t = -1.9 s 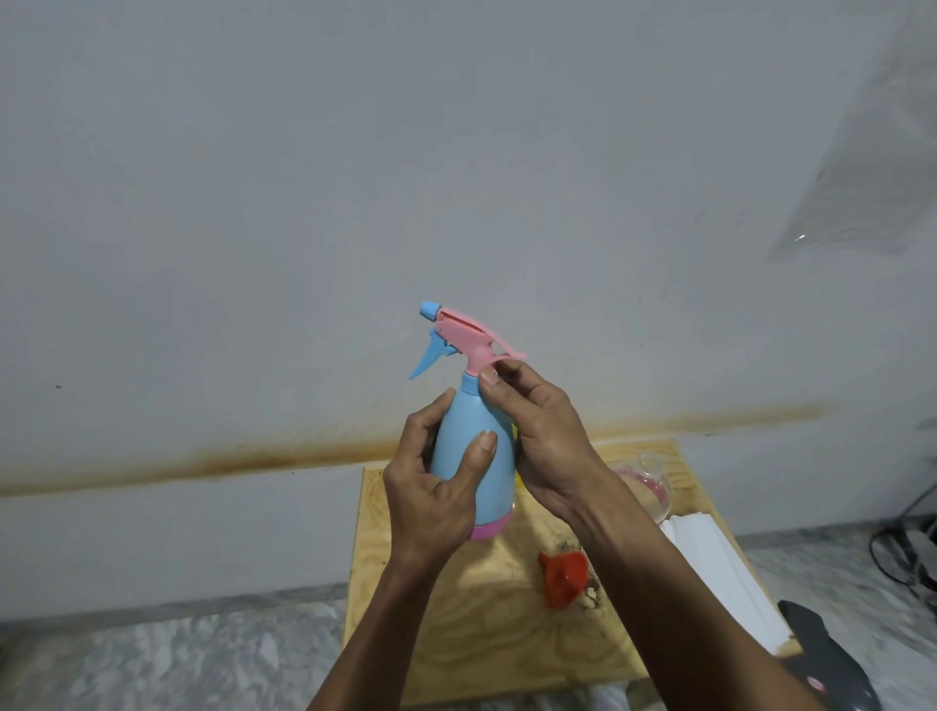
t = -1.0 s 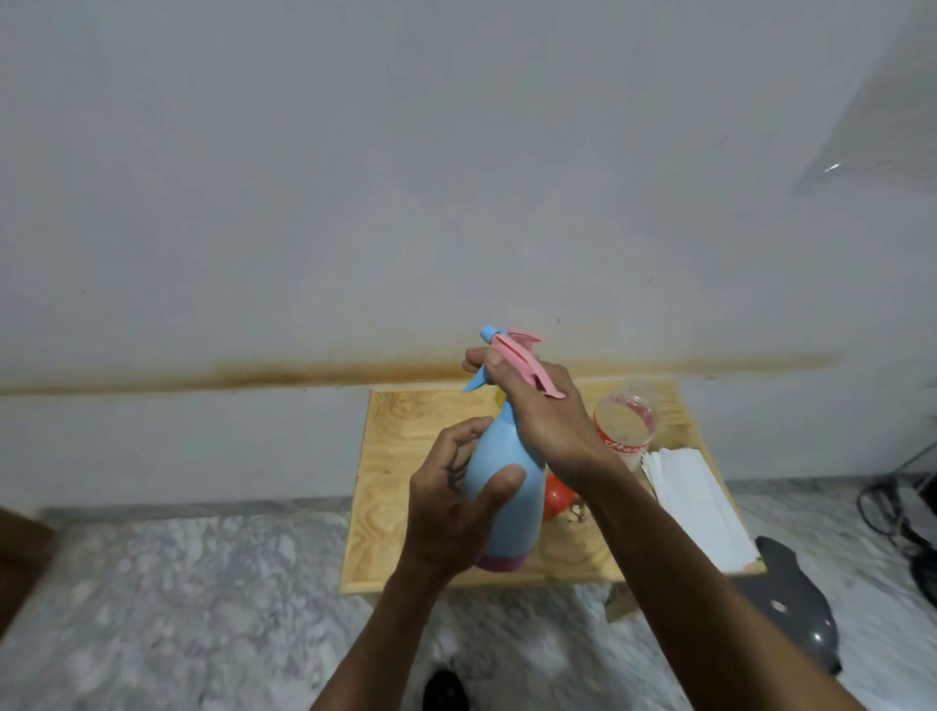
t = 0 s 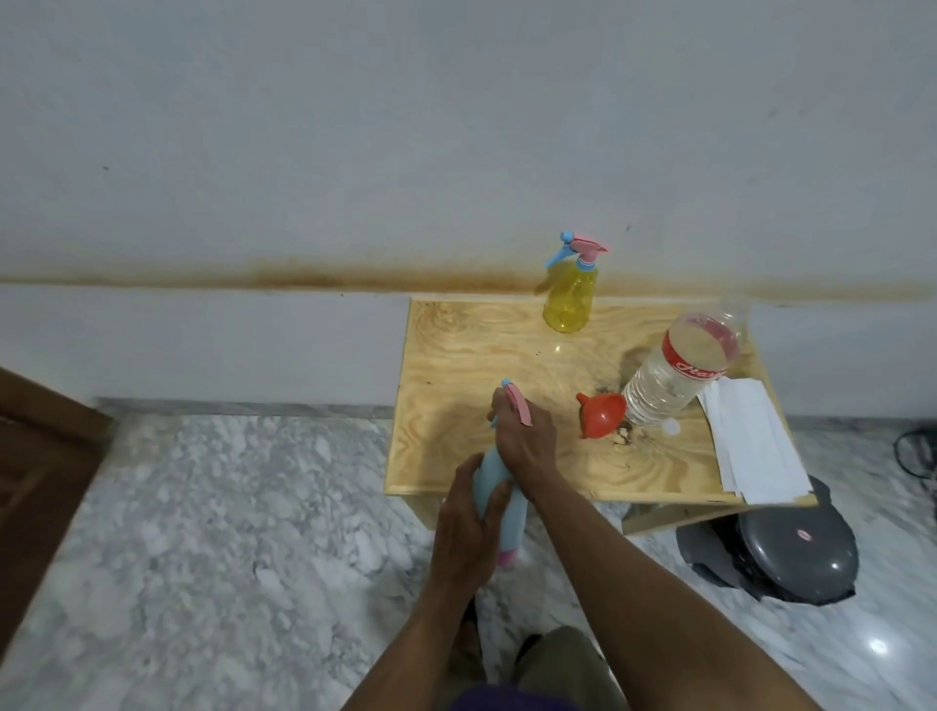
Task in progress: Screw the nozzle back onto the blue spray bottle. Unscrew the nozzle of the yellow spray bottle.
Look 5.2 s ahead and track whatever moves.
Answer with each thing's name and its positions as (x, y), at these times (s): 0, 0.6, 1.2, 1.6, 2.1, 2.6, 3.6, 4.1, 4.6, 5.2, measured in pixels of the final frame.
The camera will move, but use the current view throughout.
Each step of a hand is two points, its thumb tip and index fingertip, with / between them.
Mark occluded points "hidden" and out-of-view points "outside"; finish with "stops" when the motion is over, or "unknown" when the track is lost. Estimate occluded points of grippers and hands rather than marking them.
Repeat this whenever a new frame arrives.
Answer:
blue spray bottle: (499, 487) (490, 487) (482, 486) (516, 484) (547, 483) (572, 472) (473, 293) stops
left hand: (505, 479)/(485, 453) (486, 483)/(465, 452) (475, 480)/(453, 452) (511, 477)/(485, 449) (546, 473)/(518, 449) (588, 472)/(558, 440) (485, 299)/(456, 274) (471, 289)/(456, 269) (469, 300)/(452, 282) (545, 332)/(517, 314)
right hand: (505, 388)/(491, 420) (493, 387)/(479, 415) (474, 393)/(466, 423) (507, 392)/(499, 420) (541, 391)/(533, 420) (557, 372)/(553, 401) (469, 264)/(475, 251) (466, 262)/(468, 245) (462, 274)/(464, 255) (574, 273)/(619, 248)

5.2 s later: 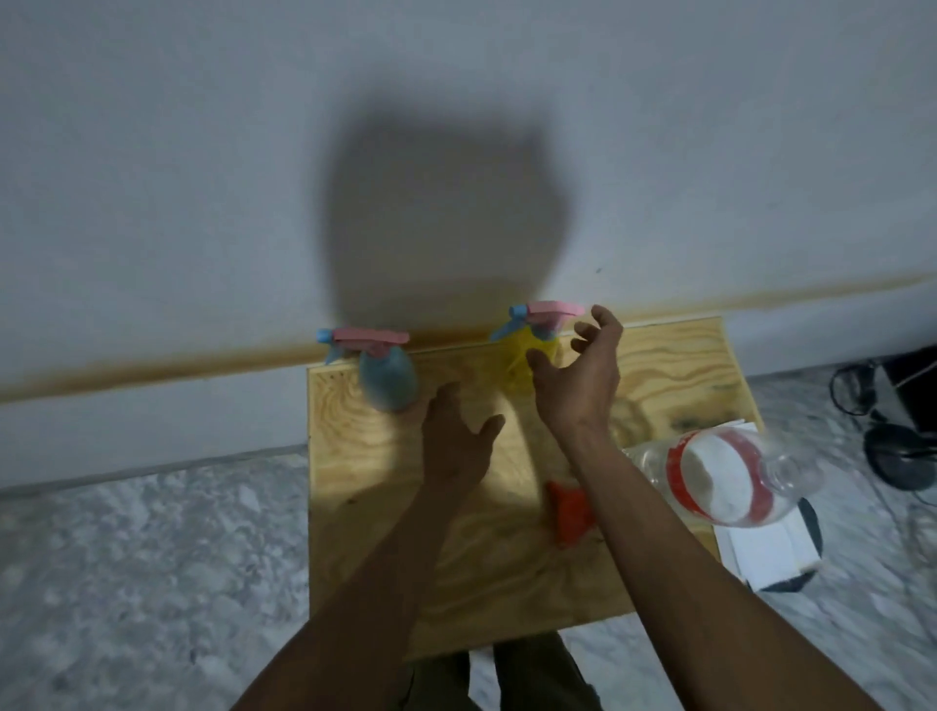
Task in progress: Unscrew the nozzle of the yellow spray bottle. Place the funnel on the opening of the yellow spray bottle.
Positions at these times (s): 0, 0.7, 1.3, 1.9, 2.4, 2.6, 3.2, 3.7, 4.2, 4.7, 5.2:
yellow translucent spray bottle: (526, 356) (495, 406) (479, 626) outside (519, 710) outside (491, 692) (469, 699) (410, 622) (419, 598) (430, 588)
pink and blue spray nozzle with tube: (545, 314) (521, 347) (467, 545) (470, 662) (521, 589) (502, 574) (448, 560) (504, 456) (522, 475) (492, 487) (497, 486)
left hand: (499, 422)/(459, 391) (505, 434)/(491, 376) (516, 650)/(453, 581) outside/(466, 690) outside/(488, 672) outside/(476, 673) outside/(446, 661) outside/(423, 654) (413, 627)/(366, 583) (421, 590)/(375, 552) (449, 592)/(384, 540)
right hand: (534, 353)/(592, 310) (509, 379)/(524, 369) (469, 593)/(473, 565) outside/(470, 669) (507, 695)/(509, 626) (522, 669)/(502, 615) (480, 641)/(475, 592) (524, 547)/(527, 518) (536, 497)/(530, 511) (517, 508)/(513, 506) (545, 503)/(553, 494)

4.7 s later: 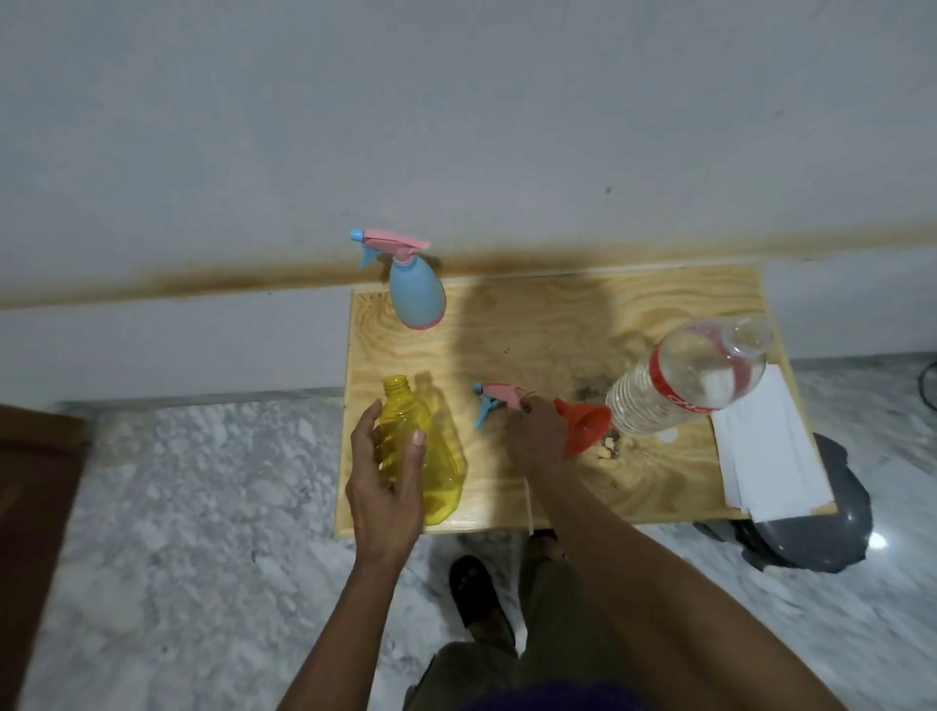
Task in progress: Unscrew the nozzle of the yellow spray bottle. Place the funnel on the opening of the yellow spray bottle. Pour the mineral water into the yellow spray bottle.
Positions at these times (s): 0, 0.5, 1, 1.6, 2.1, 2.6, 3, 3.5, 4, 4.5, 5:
yellow translucent spray bottle: (417, 457) (429, 453) (446, 450) (462, 428) (459, 449) (457, 460) (447, 449) (471, 455) stops
red plastic funnel: (584, 425) (584, 425) (581, 416) (486, 370) (453, 421) (458, 437) (459, 442) (468, 436) (470, 438) (472, 435) (470, 422)
clear water bottle with red label: (685, 377) (685, 377) (685, 377) (685, 377) (685, 377) (685, 377) (680, 381) (666, 361) (644, 338) (655, 289) (576, 341)
left hand: (413, 433)/(379, 400) (436, 440)/(390, 401) (457, 446)/(421, 406) (481, 444)/(441, 418) (485, 461)/(441, 414) (491, 504)/(394, 417) (501, 473)/(415, 396) (509, 471)/(431, 397) (507, 468)/(436, 396) (512, 469)/(436, 394) (509, 453)/(435, 381)
right hand: (518, 413)/(516, 414) (538, 399)/(548, 394) (572, 419)/(573, 428) (508, 405)/(504, 391) (485, 455)/(472, 447) (517, 462)/(487, 433) (621, 440)/(722, 408) (623, 408)/(693, 351) (628, 388)/(670, 341) (636, 357)/(701, 266) (624, 418)/(597, 313)

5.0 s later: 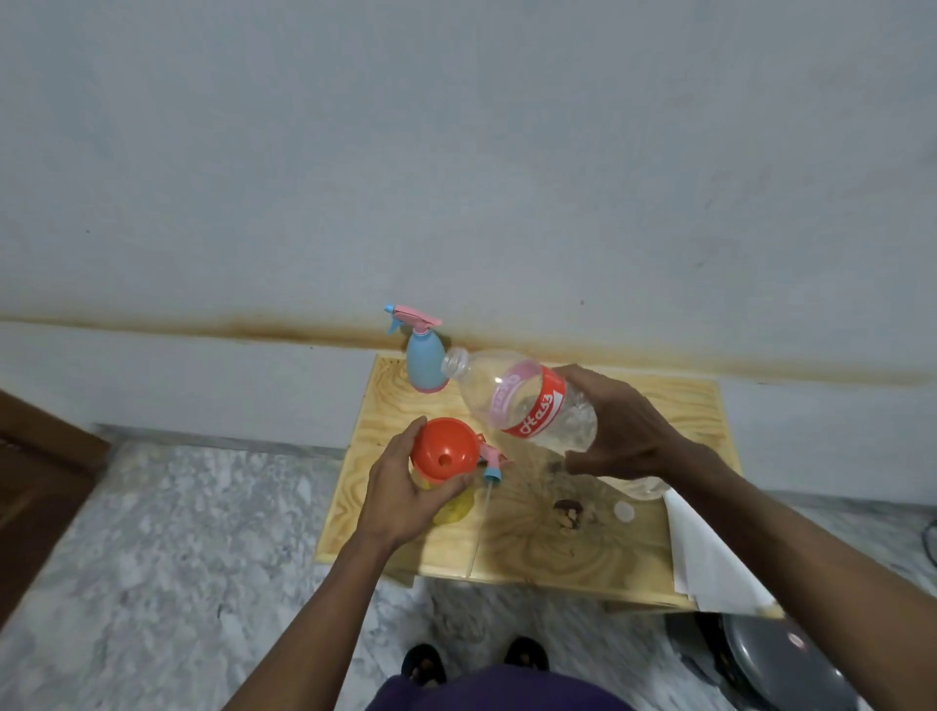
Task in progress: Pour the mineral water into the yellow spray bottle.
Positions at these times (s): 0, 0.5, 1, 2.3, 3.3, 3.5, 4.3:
clear water bottle with red label: (539, 405) (544, 435) (538, 438) (544, 451) (538, 447) (575, 445) (620, 428)
right hand: (560, 458)/(547, 376) (581, 476)/(546, 402) (580, 476)/(542, 401) (595, 481)/(548, 409) (549, 506)/(544, 423) (557, 484)/(584, 413) (585, 445)/(640, 421)

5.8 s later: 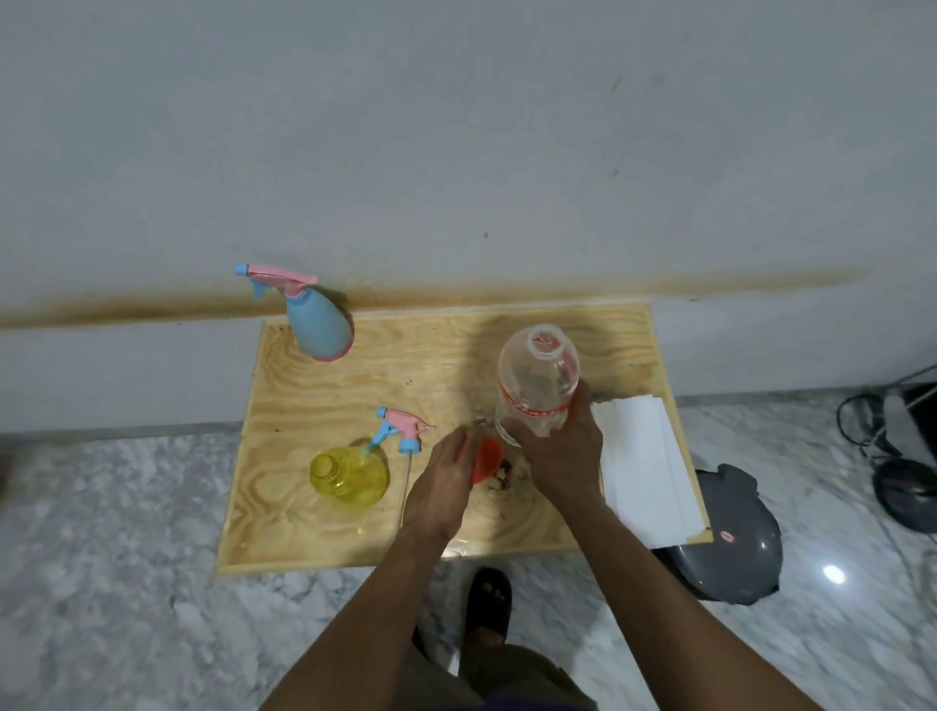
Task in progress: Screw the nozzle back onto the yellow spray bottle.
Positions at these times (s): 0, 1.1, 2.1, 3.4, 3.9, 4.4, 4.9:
yellow translucent spray bottle: (350, 475) (353, 479) (325, 484) (339, 512) (352, 477) (356, 467) (353, 469)
pink and blue spray nozzle with tube: (401, 425) (389, 421) (417, 111) (308, 345) (373, 313) (366, 301) (342, 304)
red plastic funnel: (488, 459) (470, 467) stops
clear water bottle with red label: (536, 384) (525, 401) stops
left hand: (458, 486)/(485, 423) (369, 497)/(325, 446) (329, 509)/(279, 436) (315, 541)/(267, 456) (326, 495)/(287, 406) (324, 469)/(282, 402) (310, 464)/(282, 388)
right hand: (503, 419)/(553, 372) (395, 428)/(405, 415) (361, 200)/(430, 161) (286, 435)/(301, 401) (308, 386)/(322, 366) (304, 383)/(311, 359) (304, 374)/(296, 359)

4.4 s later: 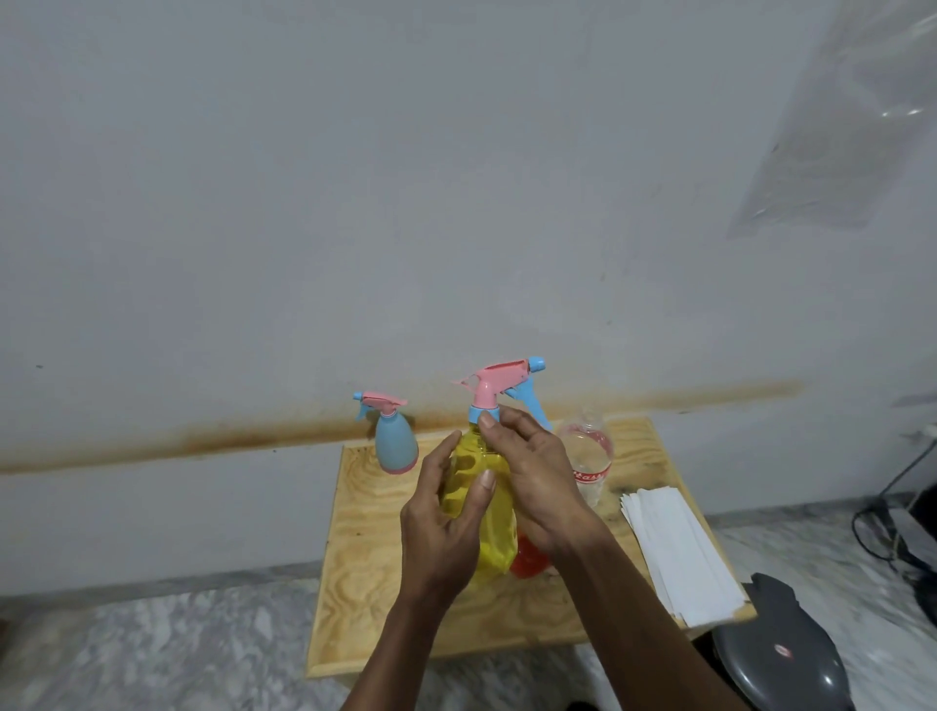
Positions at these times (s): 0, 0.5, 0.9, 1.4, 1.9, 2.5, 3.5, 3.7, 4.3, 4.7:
yellow translucent spray bottle: (482, 501) (479, 503) (481, 509) (478, 513) (484, 529) (494, 565) (521, 685) (513, 687) (521, 677) (542, 680)
pink and blue spray nozzle with tube: (502, 381) (489, 383) (485, 385) (480, 387) (479, 395) (511, 452) (504, 544) (501, 545) (514, 535) (530, 536)
left hand: (484, 478)/(462, 435) (478, 472)/(458, 430) (487, 478)/(465, 434) (482, 483)/(461, 437) (482, 500)/(468, 469) (505, 554)/(481, 502) (479, 623)/(501, 662) (472, 625)/(494, 660) (482, 616)/(509, 644) (500, 617)/(527, 649)
right hand: (481, 419)/(475, 413) (479, 415)/(471, 410) (483, 410)/(475, 411) (486, 413)/(463, 410) (478, 419)/(470, 421) (487, 454)/(482, 455) (490, 527)/(485, 561) (489, 532)/(485, 568) (502, 524)/(498, 562) (518, 531)/(517, 562)

